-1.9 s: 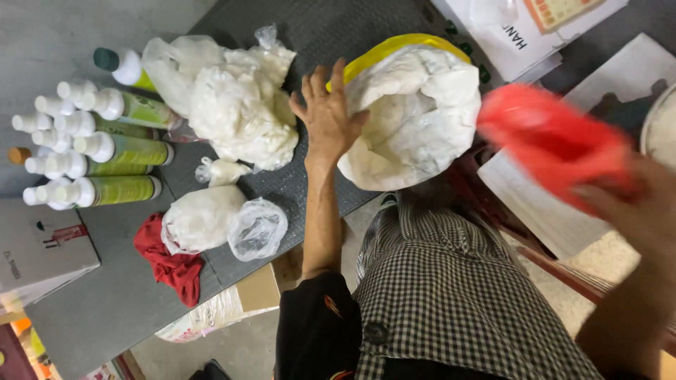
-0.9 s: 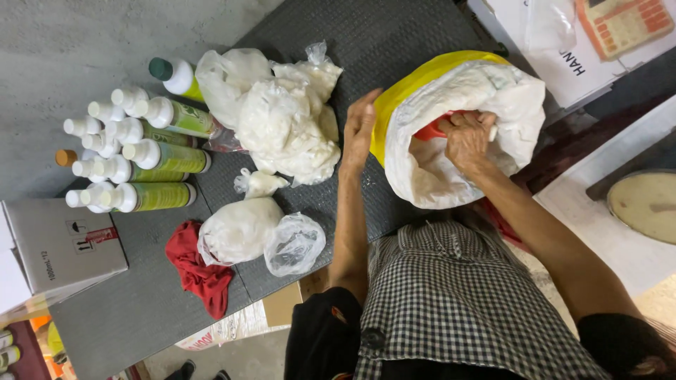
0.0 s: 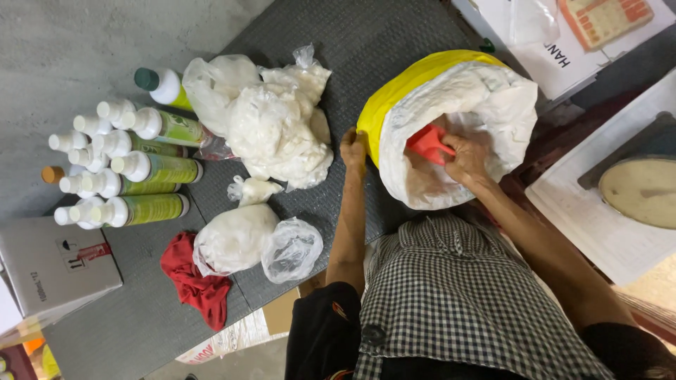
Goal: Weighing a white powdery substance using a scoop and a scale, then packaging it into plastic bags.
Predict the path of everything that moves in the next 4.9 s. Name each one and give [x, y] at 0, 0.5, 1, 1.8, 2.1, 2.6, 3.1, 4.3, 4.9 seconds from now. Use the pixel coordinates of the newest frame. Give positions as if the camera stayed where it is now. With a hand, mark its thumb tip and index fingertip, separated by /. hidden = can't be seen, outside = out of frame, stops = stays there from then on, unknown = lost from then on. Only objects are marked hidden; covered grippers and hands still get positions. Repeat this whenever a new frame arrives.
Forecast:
red plastic scoop: [431, 144] [436, 136] [457, 135] [443, 151] [445, 156] [444, 150] [448, 150] [470, 150] [467, 156]
yellow and white woven sack: [448, 129] [458, 122] [453, 127] [459, 127] [463, 130] [450, 129] [450, 130] [459, 124] [467, 122]
left hand: [362, 130]/[357, 125] [377, 119]/[379, 115] [371, 117]/[368, 115] [385, 141]/[385, 137] [384, 141]/[392, 139] [368, 131]/[364, 129] [386, 110]/[385, 102] [392, 157]/[396, 154] [398, 145]/[402, 140]
right hand: [442, 155]/[442, 138] [441, 145]/[436, 138] [468, 150]/[471, 138] [446, 178]/[459, 161] [457, 172]/[456, 159] [459, 167]/[456, 153] [458, 168]/[465, 155] [483, 169]/[481, 153] [482, 172]/[485, 158]

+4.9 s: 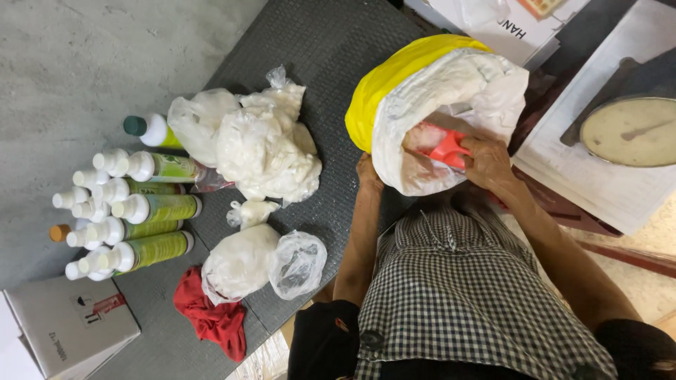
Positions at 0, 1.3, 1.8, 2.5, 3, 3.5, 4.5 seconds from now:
red plastic scoop: [441, 146] outside outside outside outside outside outside
yellow and white woven sack: [438, 113] [451, 126] stops
left hand: [377, 148]/[381, 143] [550, 73]/[557, 56] outside outside outside outside outside
right hand: [459, 158]/[459, 145] outside outside outside outside outside outside

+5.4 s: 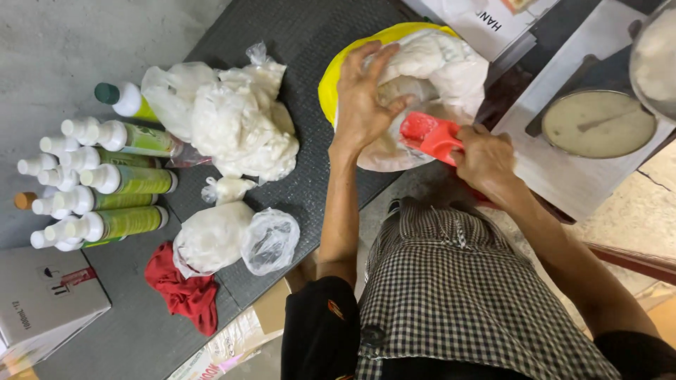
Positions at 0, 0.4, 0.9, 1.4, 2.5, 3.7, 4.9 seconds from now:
red plastic scoop: [433, 136] [408, 123] [414, 125] [419, 128] hidden hidden [529, 112]
yellow and white woven sack: [407, 95] [397, 90] [409, 69] [403, 85] [422, 79] [441, 84] [441, 85]
left hand: [407, 94]/[393, 44] [364, 82]/[357, 50] [389, 111]/[404, 69] [367, 85]/[366, 48] [438, 130]/[441, 85] [427, 132]/[444, 98] [412, 59]/[401, 27]
right hand: [454, 152]/[461, 136] [421, 137]/[429, 127] [411, 129]/[419, 116] [434, 138]/[439, 128] [432, 122]/[436, 112] [430, 141]/[437, 126] [548, 151]/[572, 143]

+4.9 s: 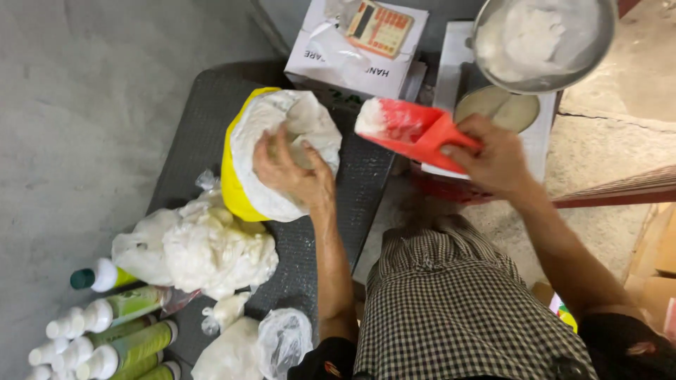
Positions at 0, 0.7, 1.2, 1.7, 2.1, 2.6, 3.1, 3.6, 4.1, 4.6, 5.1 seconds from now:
red plastic scoop: [414, 130] [634, 56] [584, 35] [570, 23] [585, 10] [583, 8] [572, 22] [569, 21] [579, 16] [569, 26] [580, 22]
clear plastic bag of white powder: [533, 38] [536, 38] [539, 41] [539, 58] [536, 48] [540, 50] [541, 60] [537, 59] [533, 56] stops
left hand: [305, 139]/[283, 125] [506, 61]/[480, 51] [517, 52]/[525, 37] [510, 72]/[516, 64] [484, 68]/[493, 45] [505, 59]/[513, 38] [496, 66]/[509, 50] [512, 67]/[516, 57] [479, 67]/[491, 58] [489, 63]/[492, 51] [481, 58]/[483, 46]
right hand: [445, 149]/[458, 135] [667, 69]/outside [602, 42]/[613, 6] [582, 7]/outside outside [615, 8]/outside [605, 31]/outside [601, 38]/outside [630, 23]/outside [632, 43]/outside [648, 26]/[642, 8]

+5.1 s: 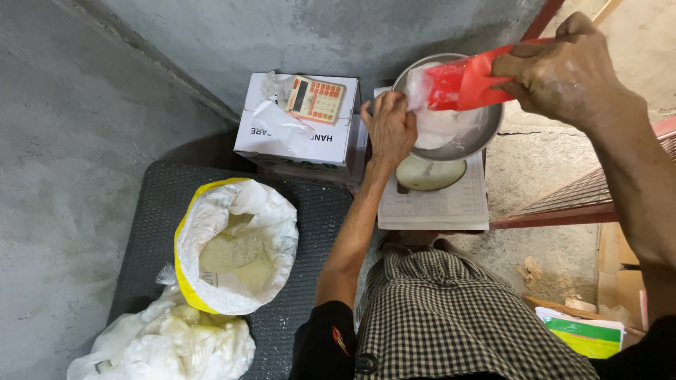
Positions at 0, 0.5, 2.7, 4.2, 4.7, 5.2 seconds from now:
red plastic scoop: [465, 83] [469, 78] hidden [294, 251] stops
clear plastic bag of white powder: [440, 112] [449, 110] [405, 113] [446, 92] [465, 73] [498, 62]
left hand: [409, 114]/[409, 105] [425, 122]/[433, 116] [312, 187]/[291, 177] [437, 92]/[403, 73] [432, 50]/[432, 48] outside

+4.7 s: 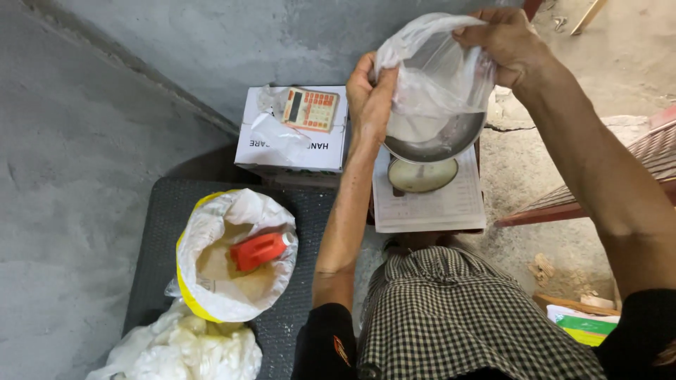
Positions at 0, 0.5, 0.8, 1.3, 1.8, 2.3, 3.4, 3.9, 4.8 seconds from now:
clear plastic bag of white powder: [431, 80] [448, 72] [444, 74] [465, 72] [448, 90] [428, 86] [438, 121] [444, 97] [423, 120]
left hand: [394, 61]/[396, 59] [401, 11]/[404, 12] outside outside [440, 63]/[409, 5] [449, 100]/[446, 90] [437, 124]/[434, 114] [440, 88]/[444, 81] [408, 111]/[417, 110]

